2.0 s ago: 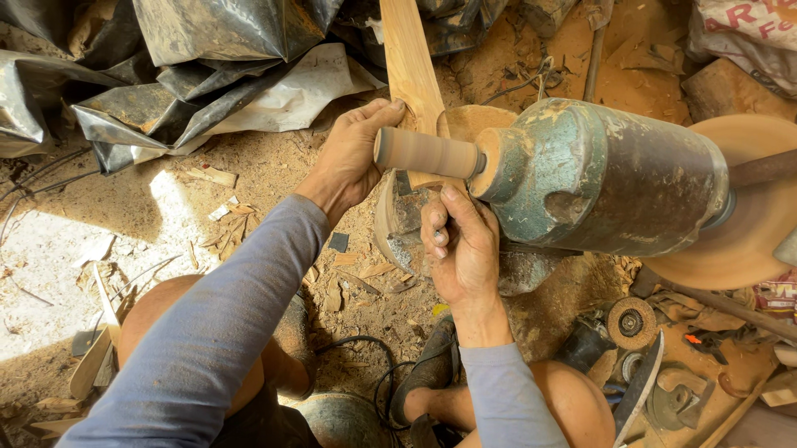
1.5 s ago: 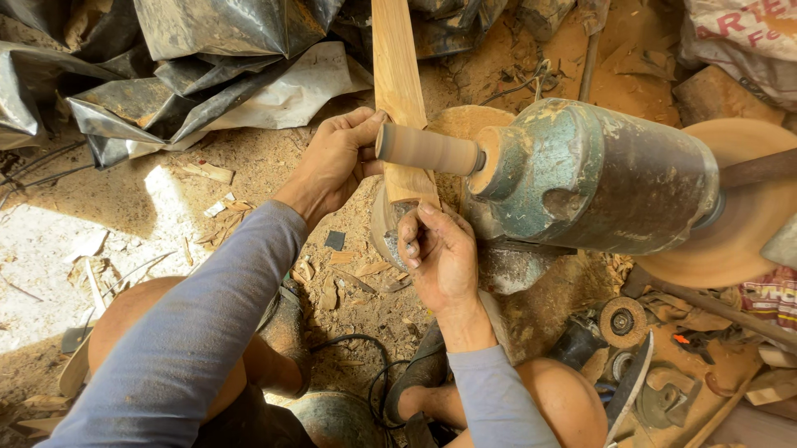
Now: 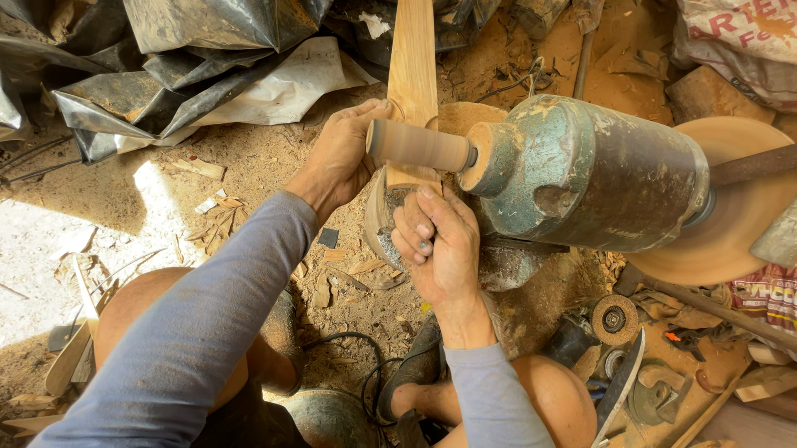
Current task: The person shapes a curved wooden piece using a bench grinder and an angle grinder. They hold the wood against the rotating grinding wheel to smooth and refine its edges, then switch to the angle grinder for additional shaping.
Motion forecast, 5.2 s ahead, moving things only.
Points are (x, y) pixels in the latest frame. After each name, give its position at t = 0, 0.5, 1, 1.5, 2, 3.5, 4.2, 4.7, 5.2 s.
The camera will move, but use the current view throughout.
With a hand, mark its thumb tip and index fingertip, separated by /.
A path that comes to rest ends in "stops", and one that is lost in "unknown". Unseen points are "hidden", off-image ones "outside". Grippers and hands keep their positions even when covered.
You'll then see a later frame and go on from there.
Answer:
long carved wooden piece: (412, 77) (425, 99) (414, 81) (285, 108) (374, 447) (417, 291) (417, 296) (413, 296) (414, 270)
left hand: (385, 98)/(403, 104) (391, 134)/(402, 142) (384, 99)/(396, 109) (229, 160)/(247, 169) (276, 347)/(284, 302) (353, 112)/(368, 126) (352, 121)/(368, 132) (356, 120)/(371, 136) (352, 93)/(365, 108)
right hand: (428, 187)/(432, 218) (396, 223)/(386, 218) (423, 185)/(426, 209) (348, 286)/(346, 246) (248, 423)/(256, 347) (403, 248)/(391, 230) (404, 253)/(393, 238) (400, 255)/(389, 239) (396, 214)/(386, 206)

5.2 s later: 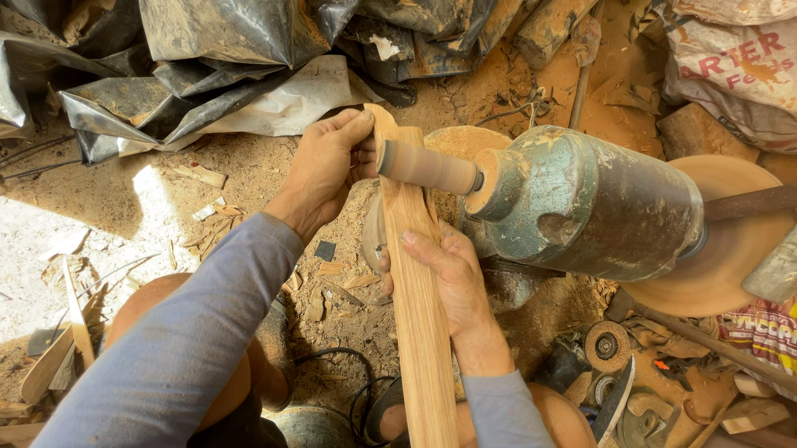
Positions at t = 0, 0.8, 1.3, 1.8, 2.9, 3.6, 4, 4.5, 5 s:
long carved wooden piece: (418, 286) (404, 331) (408, 332) (410, 330) (408, 342) (385, 334) (361, 314) (376, 314) (397, 291)
left hand: (367, 113)/(379, 128) (372, 198)/(393, 182) (390, 196)/(405, 186) (394, 195)/(411, 187) (396, 222)/(416, 209) (362, 200)/(378, 189) (305, 174)/(324, 173) (327, 255)/(348, 225) (359, 312)/(366, 251)
right hand: (405, 233)/(394, 224) (400, 298)/(391, 274) (412, 293)/(399, 273) (411, 296)/(398, 276) (414, 321)/(403, 309) (375, 310)/(374, 273) (349, 338)/(346, 312) (367, 345)/(359, 303) (399, 368)/(448, 295)

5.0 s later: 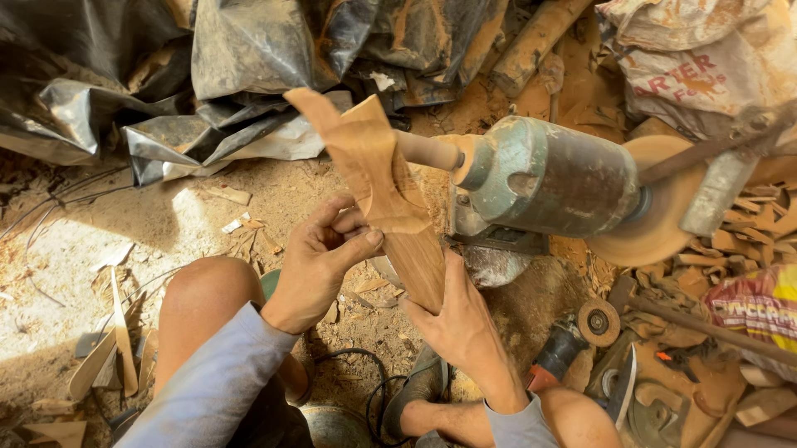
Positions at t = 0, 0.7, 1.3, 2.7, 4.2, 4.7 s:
long carved wooden piece: (401, 230) (501, 285) (448, 189) (401, 116) (413, 115) (409, 118)
left hand: (372, 234)/(376, 193) (350, 259)/(373, 236) (380, 313)/(386, 260) (397, 173)/(401, 150) (412, 168)/(416, 151) (412, 180)/(417, 161)
right hand: (406, 302)/(443, 242) (531, 318)/(528, 246) (511, 200)/(468, 141) (417, 211)/(409, 201) (439, 202)/(428, 197) (438, 214)/(427, 213)

